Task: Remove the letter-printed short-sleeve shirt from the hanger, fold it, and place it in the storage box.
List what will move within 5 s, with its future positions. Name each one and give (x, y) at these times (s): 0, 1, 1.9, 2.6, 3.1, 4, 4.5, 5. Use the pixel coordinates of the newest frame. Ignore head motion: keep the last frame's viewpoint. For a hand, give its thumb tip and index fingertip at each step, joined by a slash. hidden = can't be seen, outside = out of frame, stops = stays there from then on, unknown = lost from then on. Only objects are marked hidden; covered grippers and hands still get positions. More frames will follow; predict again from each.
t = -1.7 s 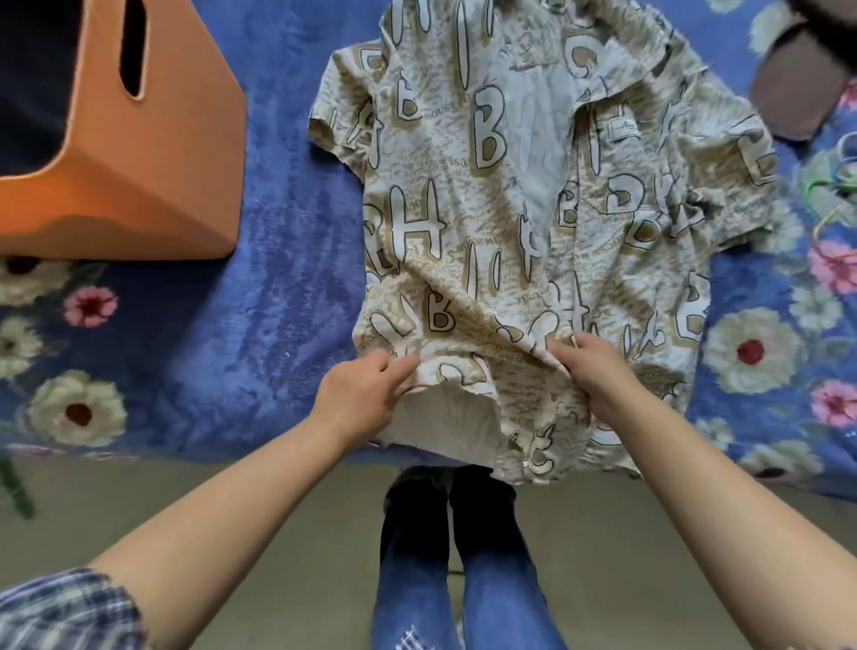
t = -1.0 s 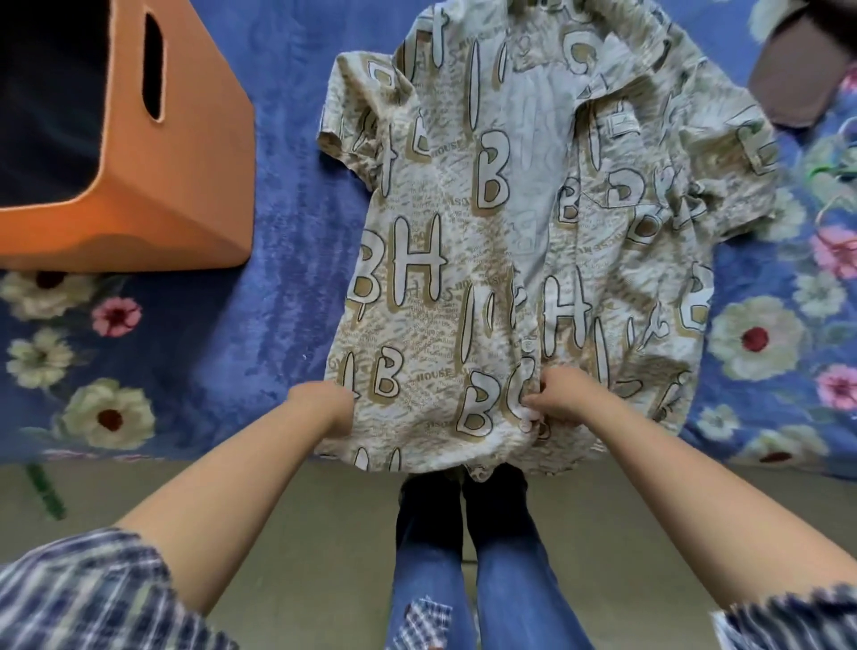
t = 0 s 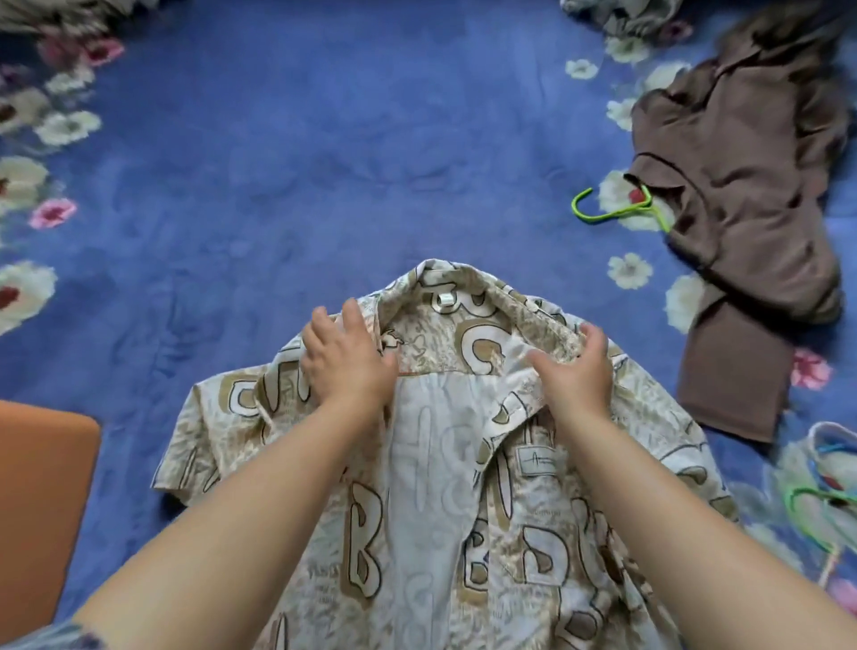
beige letter-printed short-sleeve shirt: (449, 583) (435, 441) (429, 424) (422, 405) (425, 377) (421, 403) (418, 419) (408, 453)
left hand: (391, 345)/(349, 308) (328, 150)/(334, 168) (329, 227)/(340, 234) (344, 235)/(325, 237) (334, 199)/(333, 205) (406, 236)/(398, 252) (408, 264)/(391, 274) (483, 380)/(453, 329)
right hand: (535, 344)/(579, 320) (550, 164)/(542, 184) (518, 226)/(531, 241) (510, 217)/(555, 197) (522, 197)/(524, 202) (476, 211)/(471, 216) (479, 245)/(457, 194) (608, 353)/(635, 370)

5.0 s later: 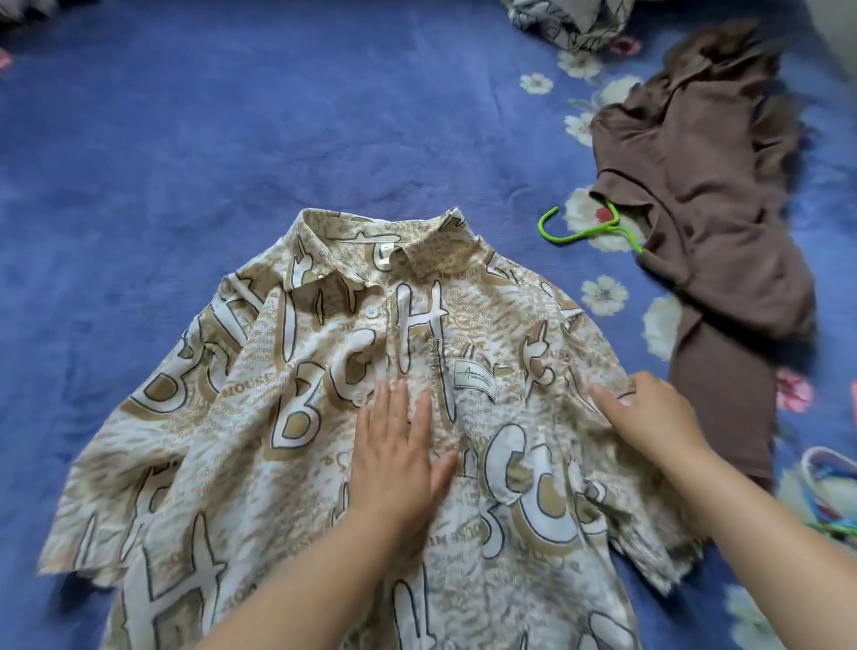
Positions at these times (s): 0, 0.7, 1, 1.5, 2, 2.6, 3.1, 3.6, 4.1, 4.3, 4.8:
beige letter-printed short-sleeve shirt: (375, 523) (392, 514) (386, 534) (384, 521) (385, 461) (405, 527) (390, 558) (392, 572) outside outside outside
left hand: (457, 433)/(419, 375) (470, 428)/(426, 380) (445, 439)/(407, 445) (418, 439)/(405, 401) (582, 335)/(545, 276) (624, 445)/(569, 365) (498, 490)/(474, 435) outside/(405, 626) outside outside outside
right hand: (590, 387)/(619, 402) (686, 328)/(710, 349) (702, 376)/(686, 407) (806, 367)/(785, 368) (775, 354)/(780, 327) (789, 430)/(797, 394) (642, 559)/(656, 586) outside outside outside outside

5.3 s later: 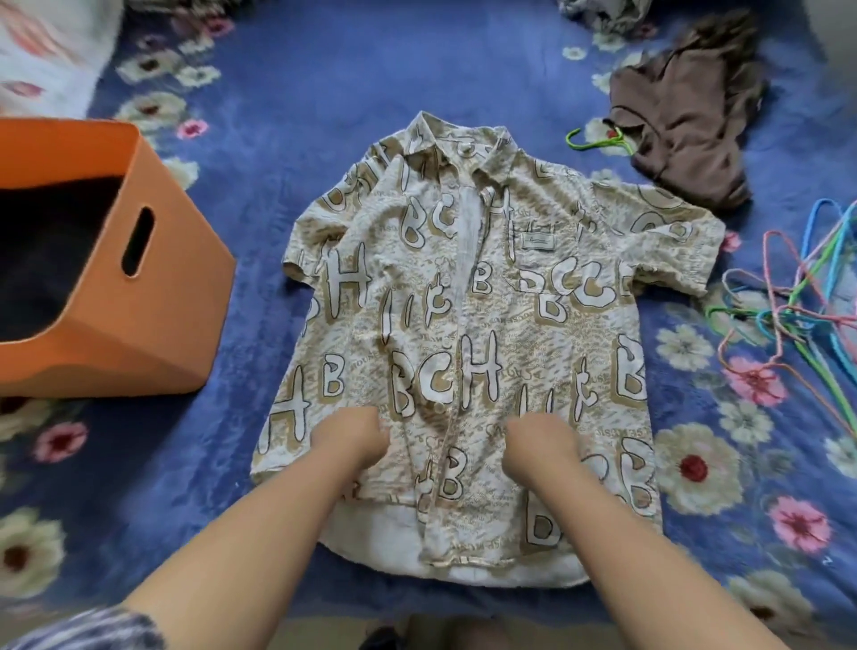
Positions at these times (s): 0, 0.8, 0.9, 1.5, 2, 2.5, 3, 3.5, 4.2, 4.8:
beige letter-printed short-sleeve shirt: (462, 328) (459, 301) (453, 292) (459, 281) (462, 275) (457, 314) (467, 325) (468, 322) (469, 327) (457, 306)
left hand: (383, 419)/(369, 429) (281, 244)/(289, 245) (258, 193)/(261, 204) (359, 156)/(344, 152) (352, 166)/(327, 165) (374, 210)/(364, 190) (378, 266)/(353, 227) (399, 229)/(394, 204) (405, 227)/(400, 203) (371, 369)/(356, 359)
right hand: (525, 442)/(520, 447) (420, 216)/(427, 203) (423, 223)/(422, 209) (426, 150)/(447, 147) (436, 152)/(440, 156) (452, 210)/(460, 215) (462, 231)/(464, 233) (489, 177)/(480, 156) (471, 174)/(468, 153) (438, 336)/(448, 336)

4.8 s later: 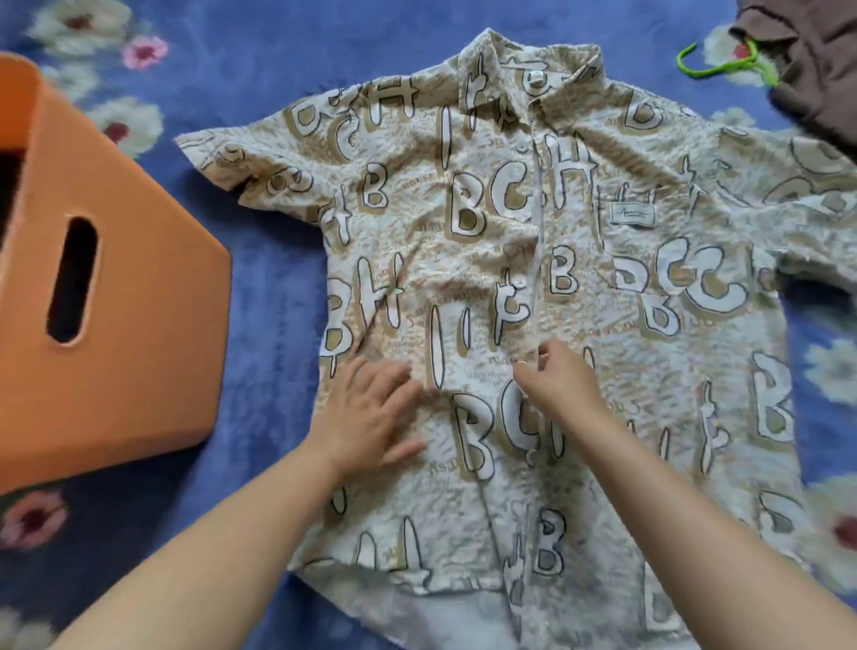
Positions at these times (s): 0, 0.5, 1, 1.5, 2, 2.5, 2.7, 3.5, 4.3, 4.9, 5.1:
beige letter-printed short-sleeve shirt: (542, 322) (535, 356) (527, 391) (536, 382) (546, 367) (548, 361) (547, 362) (545, 392) (548, 377) (541, 354) (548, 335)
left hand: (434, 419)/(405, 391) (285, 593)/(308, 559) (261, 600)/(297, 581) (338, 589)/(335, 558) (475, 585)/(467, 542) outside (556, 619)/(560, 590) outside (598, 579)/(584, 539) (657, 301)/(645, 281) (706, 229)/(692, 209)
right hand: (518, 364)/(527, 359) (499, 540)/(503, 560) (576, 590)/(570, 626) (498, 587)/(517, 522) outside/(583, 581) outside/(669, 595) (734, 646)/(713, 622) outside/(719, 590) (816, 634)/(782, 604) (805, 281)/(771, 301) (823, 254)/(792, 255)

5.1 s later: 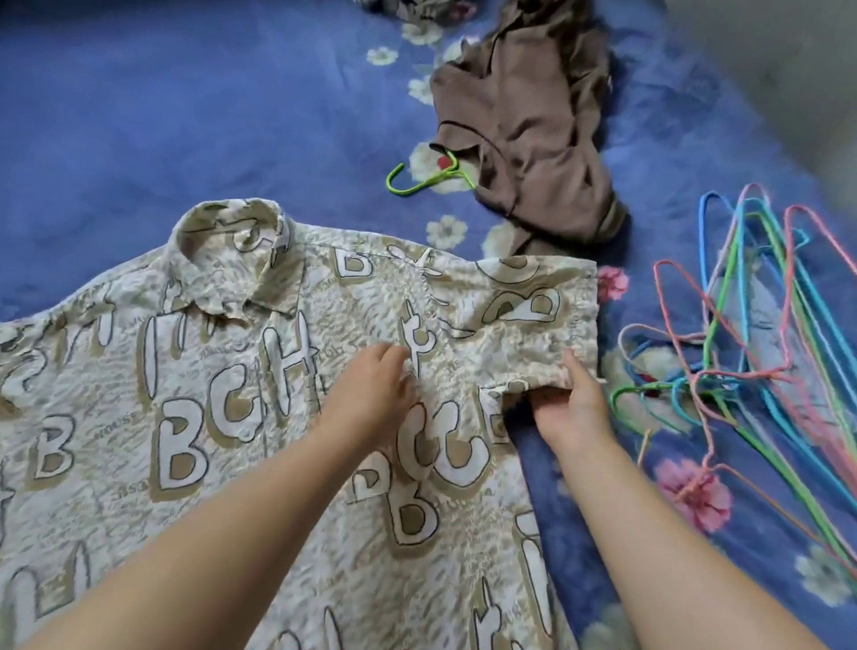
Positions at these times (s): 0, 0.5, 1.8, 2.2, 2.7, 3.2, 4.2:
beige letter-printed short-sleeve shirt: (248, 550) (295, 404) (269, 532) (273, 526) (265, 544) (269, 561) (190, 547)
left hand: (414, 362)/(409, 336) (528, 258)/(508, 274) (294, 296)/(296, 306) (322, 286)/(324, 304) (347, 342)/(313, 359) (326, 375)/(290, 334) outside
right hand: (549, 345)/(536, 343) (546, 397)/(560, 361) (458, 359)/(437, 368) (405, 290)/(411, 253) (386, 324)/(407, 268) (406, 391)/(421, 339) (27, 532)/(95, 450)

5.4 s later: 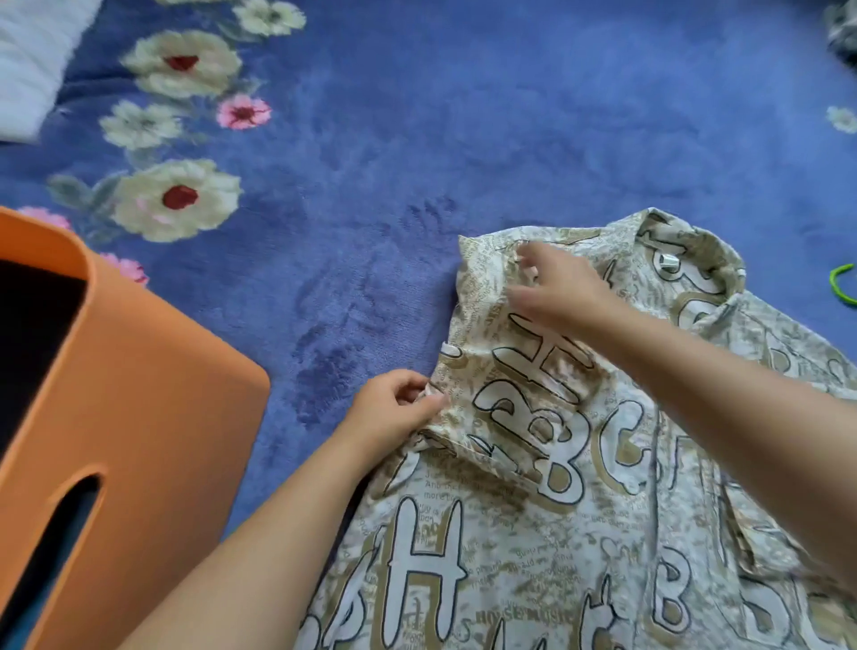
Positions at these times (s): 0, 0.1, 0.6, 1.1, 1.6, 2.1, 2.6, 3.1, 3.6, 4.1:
beige letter-printed short-sleeve shirt: (636, 570) (633, 566) (622, 527) (632, 567) (640, 593) (638, 648) outside outside outside outside
left hand: (445, 394)/(436, 385) (443, 397)/(436, 400) (451, 412)/(406, 417) (455, 422)/(421, 419) (458, 429)/(442, 421) (467, 416)/(430, 426) (419, 579)/(349, 524) outside outside outside
right hand: (516, 286)/(516, 255) (463, 240)/(490, 227) (436, 230)/(439, 240) (536, 296)/(543, 298) (510, 319)/(519, 268) (573, 463)/(578, 392) outside outside outside outside

